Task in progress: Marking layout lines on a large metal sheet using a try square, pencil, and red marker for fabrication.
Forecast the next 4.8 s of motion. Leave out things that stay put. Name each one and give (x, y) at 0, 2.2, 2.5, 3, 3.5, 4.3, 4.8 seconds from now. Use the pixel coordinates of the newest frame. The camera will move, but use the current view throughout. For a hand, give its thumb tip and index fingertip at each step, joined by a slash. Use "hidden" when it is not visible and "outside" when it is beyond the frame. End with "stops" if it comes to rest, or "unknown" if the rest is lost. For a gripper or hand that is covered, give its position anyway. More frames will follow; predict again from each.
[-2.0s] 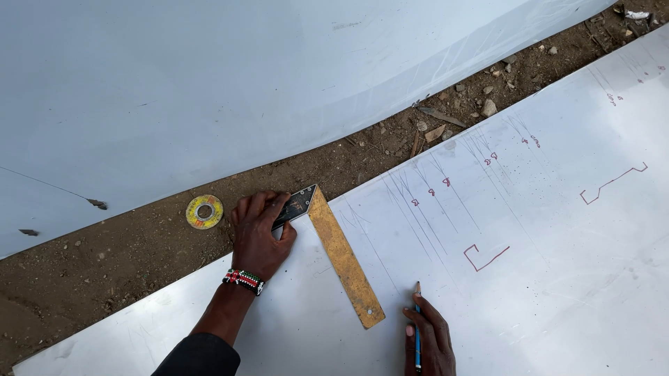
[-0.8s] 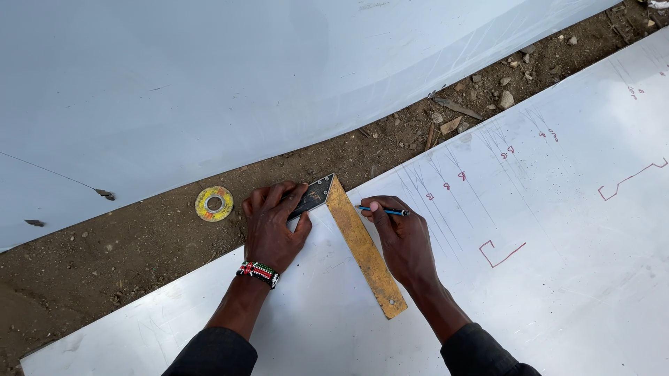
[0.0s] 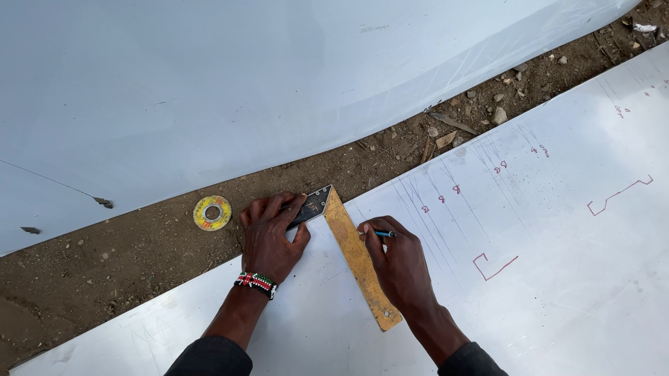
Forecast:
try square with yellow blade and black handle: (350, 242) (247, 293) (219, 319) (203, 318) (211, 320) (207, 320) (205, 319)
blue pencil: (377, 233) (416, 341) (413, 372) outside outside (216, 329) (218, 303)
left hand: (301, 225)/(306, 196) (188, 276)/(195, 243) (147, 300)/(158, 269) (133, 301)/(140, 270) (152, 299)/(154, 267) stops
right hand: (368, 226)/(359, 230) (396, 374)/(399, 356) outside/(397, 371) outside/(387, 372) outside/(382, 374) (201, 324)/(196, 326) (205, 302)/(204, 303)

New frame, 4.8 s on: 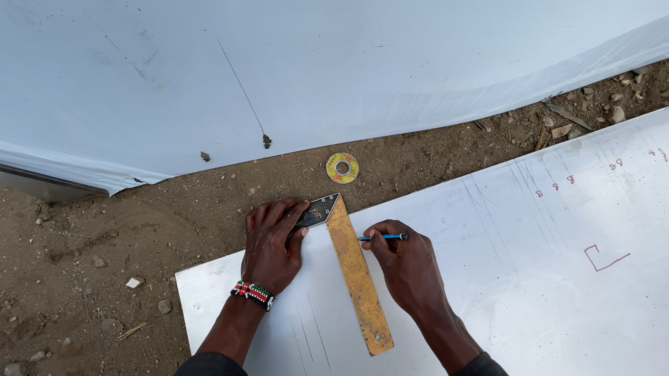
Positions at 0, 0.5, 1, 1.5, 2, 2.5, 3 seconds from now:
blue pencil: (383, 237) (376, 225) (390, 286) (446, 359) (434, 341) (367, 249) (362, 242)
left hand: (303, 228)/(309, 203) (303, 228)/(309, 204) (301, 231)/(307, 204) (291, 238)/(299, 211) stops
right hand: (374, 234)/(366, 236) (365, 221)/(356, 219) (378, 278)/(370, 284) (449, 362)/(435, 350) (424, 331)/(409, 322) (361, 245)/(351, 238) (354, 233)/(343, 231)

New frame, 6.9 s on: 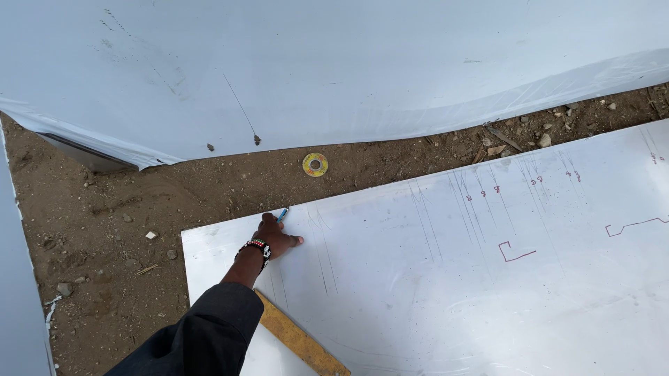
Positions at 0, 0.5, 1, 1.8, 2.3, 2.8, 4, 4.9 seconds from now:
blue pencil: (281, 216) (284, 215) (277, 210) (254, 226) (196, 208) (228, 262) (226, 245) (222, 243)
red marker: hidden hidden (633, 374) (298, 255) (315, 275) (309, 231) (390, 215) (374, 265)
red marker cap: hidden hidden (608, 343) (279, 225) (224, 203) (262, 258) (422, 224) (395, 276)
left hand: (300, 238)/(277, 223) (300, 238)/(277, 223) (297, 237)/(282, 224) (275, 208)/(281, 226) (222, 196)/(233, 203) (254, 252)/(261, 253) (240, 276)/(214, 245) (243, 276)/(216, 246)

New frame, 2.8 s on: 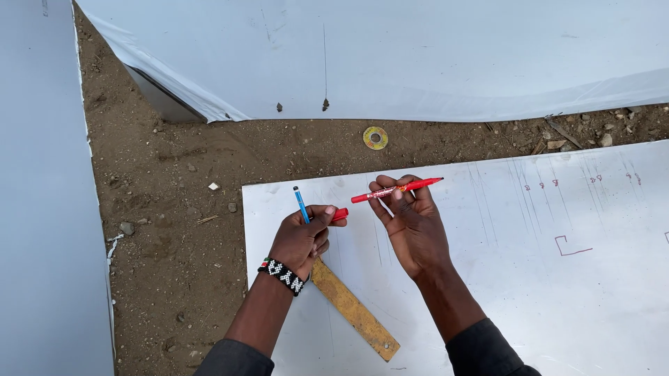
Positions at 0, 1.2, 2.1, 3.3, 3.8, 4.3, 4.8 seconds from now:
blue pencil: (305, 215) (288, 206) stops
red marker: (397, 189) (467, 188) (440, 240) (441, 231) (462, 227) (493, 225) (498, 223)
red marker cap: (339, 215) (505, 198) (463, 253) (466, 236) (488, 232) (519, 229) (528, 227)
left hand: (333, 207)/(337, 211) (300, 239)/(276, 206) (304, 239)/(278, 207) stops
right hand: (395, 192)/(398, 182) (457, 191)/(456, 180) (424, 233)/(426, 229) (424, 221)/(421, 225) (446, 219)/(443, 223) (478, 215)/(472, 220) (481, 214)/(473, 219)

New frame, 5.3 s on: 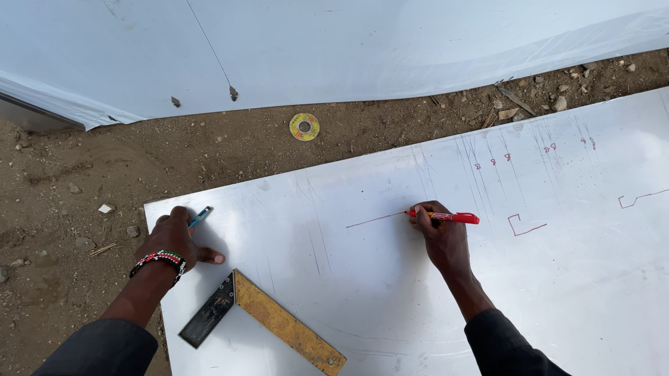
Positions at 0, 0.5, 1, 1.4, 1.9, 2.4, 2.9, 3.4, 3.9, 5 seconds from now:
red marker: (438, 215) (444, 219) (445, 220) (446, 221) (407, 232) (378, 236) (373, 240) (361, 244) (361, 242) (452, 224)
red marker cap: (467, 218) (473, 220) (474, 224) (475, 224) (440, 237) (405, 242) (400, 242) (387, 247) (388, 245) (483, 230)
right hand: (417, 209)/(412, 211) (423, 212)/(418, 215) (424, 212)/(419, 216) (424, 213)/(418, 216) (386, 222)/(381, 224) (355, 228)/(354, 226) (351, 235)/(350, 235) (339, 241)/(339, 238) (336, 240)/(338, 236) (427, 216)/(423, 218)

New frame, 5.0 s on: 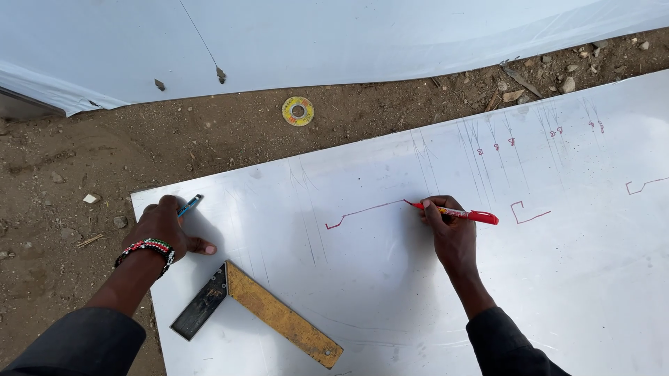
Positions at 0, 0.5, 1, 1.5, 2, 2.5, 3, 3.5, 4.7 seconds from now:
red marker: (452, 211) (459, 208) (462, 206) (458, 199) (455, 200) (458, 199) (473, 200) (470, 195) (477, 191)
red marker cap: (484, 217) (491, 212) (495, 210) (491, 204) (488, 203) (493, 202) (512, 195) (507, 184) (515, 197)
right hand: (425, 203)/(422, 205) (433, 201)/(432, 204) (437, 198)/(434, 202) (433, 191)/(431, 195) (430, 190)/(427, 195) (436, 189)/(430, 194) (456, 188)/(441, 203) (456, 183)/(437, 207) (463, 182)/(446, 180)

